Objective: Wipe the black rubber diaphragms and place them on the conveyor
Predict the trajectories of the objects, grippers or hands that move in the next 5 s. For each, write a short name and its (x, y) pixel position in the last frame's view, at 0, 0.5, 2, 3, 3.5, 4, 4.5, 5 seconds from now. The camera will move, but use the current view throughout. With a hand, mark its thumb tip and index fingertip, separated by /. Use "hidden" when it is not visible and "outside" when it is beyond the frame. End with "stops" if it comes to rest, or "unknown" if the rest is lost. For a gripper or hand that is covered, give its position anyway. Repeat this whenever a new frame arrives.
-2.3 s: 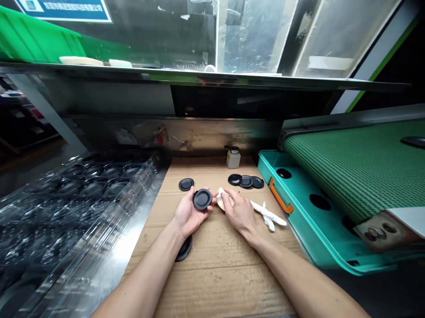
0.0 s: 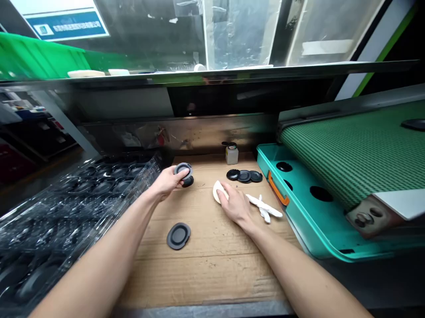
white half-round sponge pad: (218, 192) (221, 190) (223, 181) (206, 189) (205, 193) (212, 198) (204, 203) (205, 197)
black rubber diaphragm: (183, 170) (188, 179) (188, 173) stops
black rubber diaphragm: (233, 175) (233, 175) (199, 185) (201, 195) (201, 199) (205, 195) (206, 192) (202, 199)
left hand: (193, 173)/(188, 175) (191, 176)/(184, 176) (194, 174)/(209, 178) (199, 183)/(210, 181) (201, 184)/(211, 184) stops
right hand: (222, 191)/(222, 183) (222, 190)/(222, 184) (225, 182)/(225, 175) (208, 191)/(212, 178) (208, 191)/(211, 179) (212, 194)/(209, 190) (210, 195)/(204, 191) (211, 192)/(208, 186)

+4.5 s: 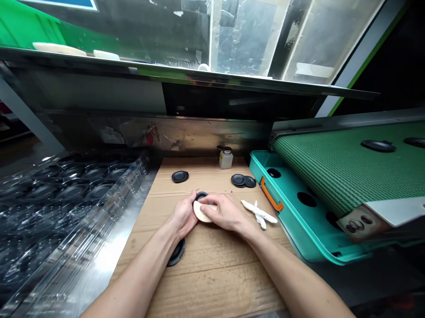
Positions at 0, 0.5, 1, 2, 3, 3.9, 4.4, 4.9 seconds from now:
white half-round sponge pad: (201, 211) (201, 204) (201, 200) (208, 191) (212, 217) (212, 193) (218, 199) (218, 200)
black rubber diaphragm: (201, 198) (197, 206) (198, 207) (202, 200) (203, 203) (200, 200) (198, 197) (199, 195)
right hand: (208, 202)/(201, 198) (209, 198)/(204, 192) (208, 196)/(213, 184) (213, 192)/(215, 182) (212, 209)/(204, 207) (216, 194)/(215, 185) (222, 196)/(219, 191) (222, 197)/(219, 191)

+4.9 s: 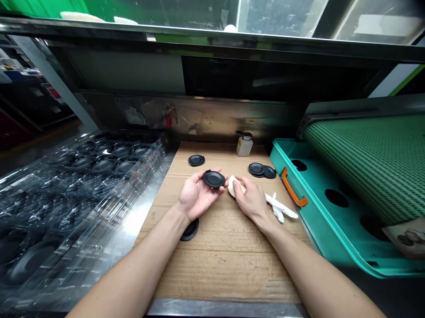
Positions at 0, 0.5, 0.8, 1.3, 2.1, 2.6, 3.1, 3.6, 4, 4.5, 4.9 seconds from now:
black rubber diaphragm: (214, 178) (229, 189) (230, 192) (240, 191) (236, 189) (236, 190) (208, 178) (205, 187) (197, 158) stops
black rubber diaphragm: (256, 169) (256, 169) (256, 169) (256, 169) (256, 169) (256, 169) (256, 169) (256, 169) (256, 169) (256, 167) (237, 150)
left hand: (209, 171)/(221, 169) (236, 198)/(230, 173) (238, 201)/(233, 175) (249, 207)/(227, 168) (245, 203)/(226, 170) (246, 204)/(228, 172) (217, 178)/(212, 181) (212, 193)/(206, 174) (197, 162)/(197, 145) (261, 168)/(261, 152) (250, 160)/(242, 146)

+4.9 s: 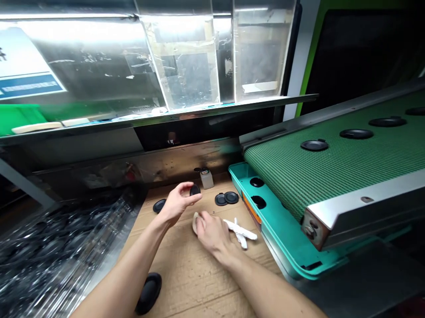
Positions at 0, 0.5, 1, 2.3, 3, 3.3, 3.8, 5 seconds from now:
white half-round sponge pad: (195, 223) (182, 223) (182, 219) (176, 248) (176, 238) (182, 227) (181, 224) (176, 227)
black rubber diaphragm: (195, 190) (175, 233) (180, 234) (181, 231) (177, 239) (181, 234) (181, 239) (177, 238)
left hand: (201, 198)/(195, 186) (167, 222)/(175, 223) (170, 223)/(183, 218) (176, 224)/(185, 224) stops
right hand: (201, 218)/(200, 217) (180, 228)/(186, 212) (178, 231)/(187, 214) (177, 242)/(177, 241) (181, 234)/(180, 227) (182, 233)/(184, 225) (179, 232)/(183, 217) (179, 231)/(182, 215)

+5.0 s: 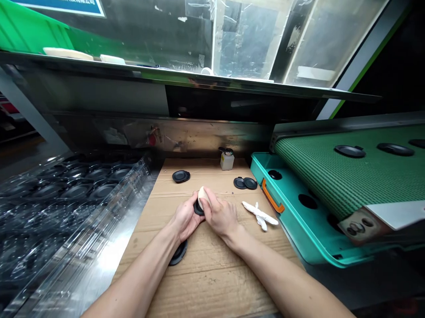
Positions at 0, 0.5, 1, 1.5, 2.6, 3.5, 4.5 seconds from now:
white half-round sponge pad: (202, 197) (220, 191) (216, 198) (217, 201) (216, 194) (216, 197) (213, 199)
black rubber diaphragm: (199, 208) (197, 203) (198, 206) (200, 199) (205, 203) (195, 204) (202, 204)
left hand: (200, 193)/(209, 195) (194, 192)/(205, 192) (195, 194)/(204, 193) (200, 193)/(201, 187) (218, 208)/(204, 184) (189, 194)/(201, 192) (199, 194)/(208, 195)
right hand: (206, 201)/(208, 187) (223, 190)/(224, 181) (217, 199)/(216, 189) (219, 199)/(218, 191) (219, 196)/(217, 188) (222, 196)/(220, 187) (217, 200)/(214, 192)

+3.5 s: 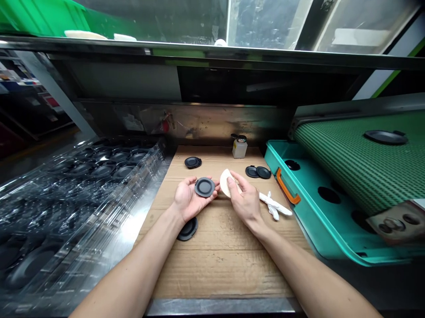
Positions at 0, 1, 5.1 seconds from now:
white half-round sponge pad: (226, 182) (222, 184) (241, 193)
left hand: (199, 178)/(211, 177) (209, 178)/(218, 180) unknown

